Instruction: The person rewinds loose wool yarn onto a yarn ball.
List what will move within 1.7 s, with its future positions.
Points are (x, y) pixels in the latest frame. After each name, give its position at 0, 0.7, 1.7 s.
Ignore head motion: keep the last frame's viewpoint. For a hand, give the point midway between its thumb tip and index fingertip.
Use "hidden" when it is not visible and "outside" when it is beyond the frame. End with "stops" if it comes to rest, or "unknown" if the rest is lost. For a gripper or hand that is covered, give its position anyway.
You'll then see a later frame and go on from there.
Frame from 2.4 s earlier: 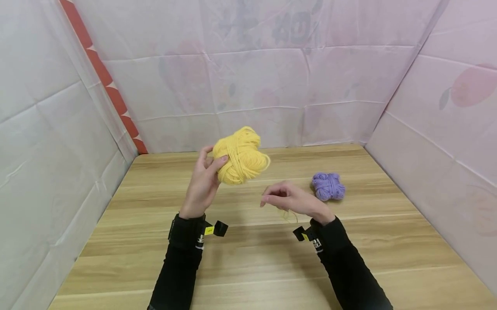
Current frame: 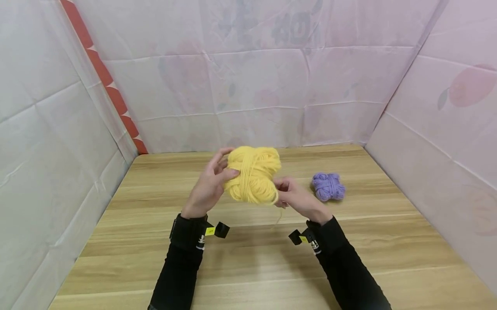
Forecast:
yellow yarn ball: (253, 174) (256, 198) hidden
left hand: (245, 162) (263, 186) unknown
right hand: (276, 198) (286, 182) unknown

